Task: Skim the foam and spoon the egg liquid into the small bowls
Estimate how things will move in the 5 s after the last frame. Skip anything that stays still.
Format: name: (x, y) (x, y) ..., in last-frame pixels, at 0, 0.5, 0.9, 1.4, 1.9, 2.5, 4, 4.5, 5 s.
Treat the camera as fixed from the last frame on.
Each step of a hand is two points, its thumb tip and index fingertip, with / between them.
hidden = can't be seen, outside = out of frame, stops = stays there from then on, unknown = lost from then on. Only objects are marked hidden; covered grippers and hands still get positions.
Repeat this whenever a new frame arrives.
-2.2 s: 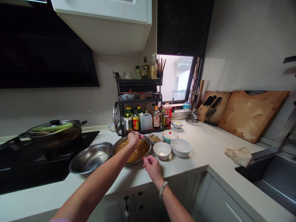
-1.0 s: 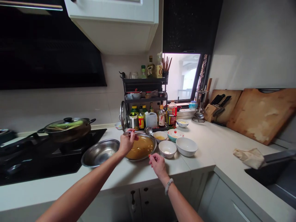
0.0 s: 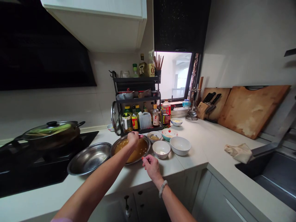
small steel ladle with dark handle: (144, 136) (131, 135) (117, 142) (139, 132) (149, 135) (142, 136) (148, 134) (143, 135) (132, 135)
left hand: (138, 131)/(139, 132) (123, 133)/(124, 132) (115, 146)/(117, 144) (134, 130)/(136, 130) (145, 132)/(147, 133) (134, 132)/(135, 131) (147, 134)/(148, 135) (138, 131)/(139, 131) (125, 131)/(126, 131)

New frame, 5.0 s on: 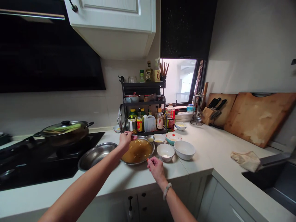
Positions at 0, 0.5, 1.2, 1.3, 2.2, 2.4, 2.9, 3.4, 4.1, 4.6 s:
small steel ladle with dark handle: (137, 136) (127, 145) (152, 136) (153, 136) (144, 136) (141, 136) (125, 145) (146, 136) (150, 139) (145, 139)
left hand: (131, 133)/(132, 132) (126, 147)/(127, 146) (151, 136)/(153, 137) (152, 136)/(154, 137) unknown

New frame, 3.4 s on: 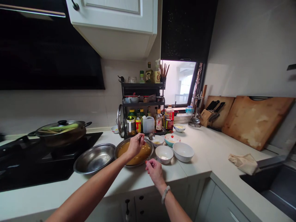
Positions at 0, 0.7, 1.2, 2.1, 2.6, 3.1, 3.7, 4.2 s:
small steel ladle with dark handle: (145, 137) (148, 141) (144, 140) (134, 140) (152, 139) (146, 139) (126, 144) (139, 158)
right hand: (146, 160)/(147, 166) (146, 160)/(147, 166) (146, 160)/(147, 166) (146, 160)/(147, 166) (146, 161)/(147, 166) (147, 160)/(147, 165) (147, 160)/(148, 165) (136, 165)/(142, 152)

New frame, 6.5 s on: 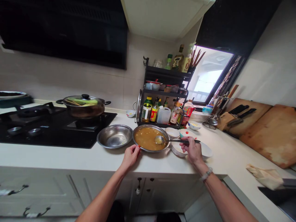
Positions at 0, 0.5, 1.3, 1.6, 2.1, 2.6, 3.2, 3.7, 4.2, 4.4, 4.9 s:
small steel ladle with dark handle: (176, 141) (177, 142) (178, 140) (182, 134) (188, 133) (176, 137) (178, 138) (180, 136) (186, 133) (186, 133) (173, 141)
right hand: (187, 136)/(183, 138) (187, 138)/(183, 140) (191, 137)/(188, 138) (197, 133)/(194, 134) (192, 132)/(191, 132) (182, 140)/(179, 139) (189, 136)/(187, 137) (193, 135)/(191, 135) (195, 131)/(193, 132) (191, 134)/(189, 133) (178, 142)/(175, 140)

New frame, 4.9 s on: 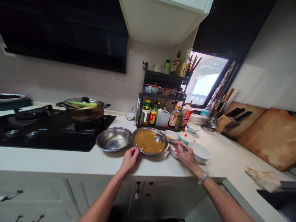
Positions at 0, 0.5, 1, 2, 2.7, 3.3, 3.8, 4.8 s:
small steel ladle with dark handle: (172, 143) (166, 146) (170, 141) (170, 142) (172, 142) (180, 136) (184, 135) (171, 141)
right hand: (177, 144)/(174, 143) (172, 141)/(169, 144) (175, 142)/(172, 142) (178, 137)/(176, 140) (183, 137)/(182, 140) (191, 133)/(190, 134) (187, 135)/(186, 135) (179, 137)/(179, 140)

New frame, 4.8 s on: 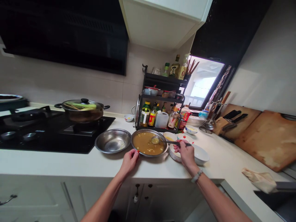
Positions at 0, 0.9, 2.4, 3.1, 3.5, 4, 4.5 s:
small steel ladle with dark handle: (170, 142) (182, 136) (172, 142) (182, 137) (183, 138) (172, 142) (172, 142)
right hand: (178, 139)/(178, 141) (192, 135)/(191, 136) (182, 138)/(182, 140) (193, 135)/(192, 136) (188, 138)/(187, 138) (177, 143)/(175, 143) (183, 138)/(182, 140)

